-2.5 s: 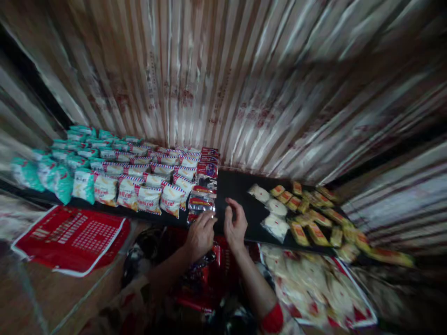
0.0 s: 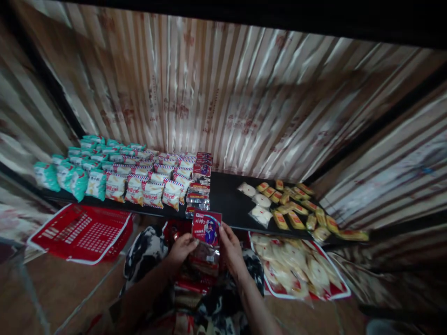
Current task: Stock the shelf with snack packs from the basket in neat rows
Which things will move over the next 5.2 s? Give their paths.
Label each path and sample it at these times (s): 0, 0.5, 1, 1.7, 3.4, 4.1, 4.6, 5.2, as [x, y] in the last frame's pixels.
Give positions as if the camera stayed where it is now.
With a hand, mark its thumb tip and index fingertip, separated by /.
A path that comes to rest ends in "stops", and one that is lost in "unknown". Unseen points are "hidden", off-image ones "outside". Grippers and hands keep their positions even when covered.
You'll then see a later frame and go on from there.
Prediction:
red and silver foil snack pack: [206, 242] [213, 209] [218, 198] [200, 209] [198, 199] stops
left hand: [200, 242]/[200, 240] [203, 218]/[199, 207] [194, 227]/[195, 216] [194, 219]/[189, 217] [187, 208]/[184, 206] [186, 260]/[190, 257] [186, 259]/[192, 252] [193, 253]/[193, 248]
right hand: [221, 228]/[217, 222] [217, 212]/[217, 211] [222, 198]/[223, 200] [206, 211]/[206, 212] [203, 220]/[198, 225] [188, 269]/[182, 268] [191, 259]/[188, 258] [207, 235]/[205, 235]

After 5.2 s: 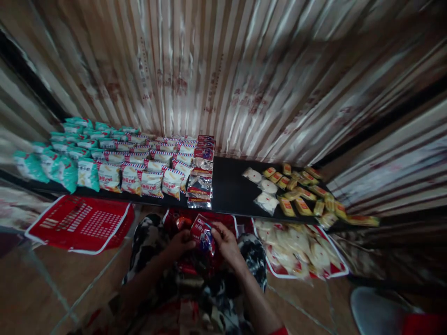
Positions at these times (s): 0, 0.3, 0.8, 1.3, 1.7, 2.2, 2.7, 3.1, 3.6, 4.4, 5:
red and silver foil snack pack: [203, 241] [201, 241] [204, 210] [198, 202] [200, 194] [200, 190] stops
left hand: [197, 244]/[197, 239] [198, 239]/[194, 236] [197, 211]/[196, 207] [195, 210]/[193, 209] [195, 202]/[192, 200] [196, 194]/[194, 189] [195, 195]/[189, 186] [195, 194]/[192, 189] [194, 198]/[189, 192] [194, 194]/[190, 191] [194, 194]/[190, 190]
right hand: [211, 228]/[209, 226] [219, 226]/[222, 214] [207, 222]/[209, 210] [205, 212]/[204, 210] [205, 206]/[209, 201] [204, 201]/[209, 195] [203, 197]/[208, 192] [204, 198]/[207, 193] [206, 199]/[210, 195] [199, 175]/[199, 168] [199, 173]/[199, 168]

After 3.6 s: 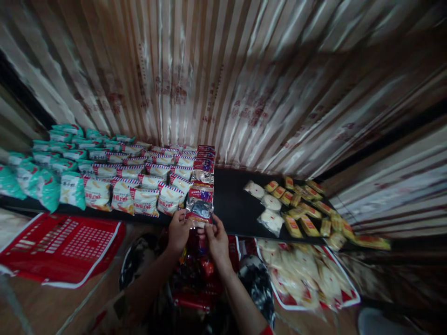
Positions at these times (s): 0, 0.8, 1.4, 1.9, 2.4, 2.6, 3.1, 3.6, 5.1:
red and silver foil snack pack: hidden hidden hidden hidden hidden hidden [199, 263] [198, 254] [203, 195]
right hand: [207, 223]/[210, 215] [198, 192]/[198, 184] [199, 189]/[197, 184] [201, 193]/[198, 188] [199, 258]/[192, 260] [196, 274]/[190, 271] [204, 268]/[200, 260] [197, 274]/[193, 266] [209, 193]/[214, 184]

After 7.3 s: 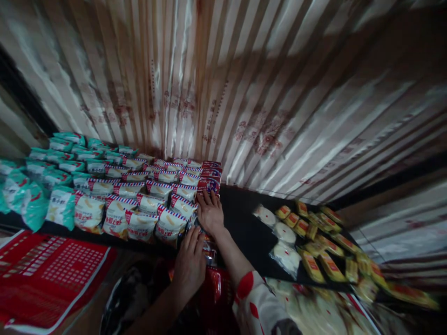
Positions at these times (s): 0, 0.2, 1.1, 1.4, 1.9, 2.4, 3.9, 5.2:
red and silver foil snack pack: hidden hidden hidden hidden hidden hidden [227, 184] [213, 173]
left hand: [199, 253]/[205, 235] [200, 253]/[206, 236] [181, 329]/[188, 310] [172, 313]/[178, 304] [176, 311]/[176, 313] [193, 326]/[198, 317] [229, 222]/[229, 200] [217, 189]/[217, 185]
right hand: [199, 205]/[197, 194] [199, 204]/[198, 194] [195, 317]/[189, 308] outside/[178, 324] [192, 319]/[185, 316] [194, 324]/[186, 316] [233, 189]/[233, 183] [221, 176]/[218, 179]

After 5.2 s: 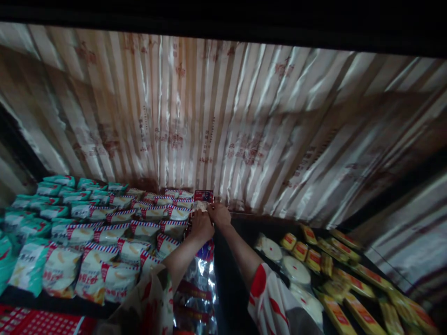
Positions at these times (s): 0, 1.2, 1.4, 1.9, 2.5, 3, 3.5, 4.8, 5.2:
red and silver foil snack pack: hidden hidden hidden outside outside outside [221, 275] [201, 213] [200, 212]
left hand: [207, 222]/[208, 217] outside outside unknown
right hand: [211, 207]/[209, 209] outside outside outside outside outside [236, 304]/[234, 281] [209, 216]/[209, 212] [208, 218]/[208, 215]

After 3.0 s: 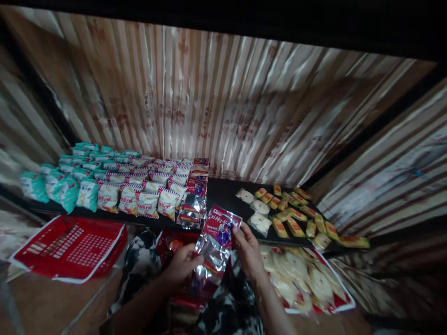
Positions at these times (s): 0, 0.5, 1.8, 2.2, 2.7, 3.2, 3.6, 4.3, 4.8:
red and silver foil snack pack: [216, 242] [211, 200] [200, 171] stops
red and silver foil snack pack: hidden hidden hidden hidden hidden hidden [187, 259] [191, 256] [194, 253]
left hand: [207, 257]/[205, 256] [201, 216]/[199, 206] [202, 194]/[202, 182] [202, 195]/[201, 183] [204, 198]/[206, 188] [195, 259]/[204, 251] [176, 267]/[180, 261] unknown
right hand: [234, 229]/[231, 221] [217, 202]/[218, 198] [206, 171]/[205, 169] [205, 173]/[205, 172] [210, 182]/[208, 179] [204, 245]/[199, 241] unknown

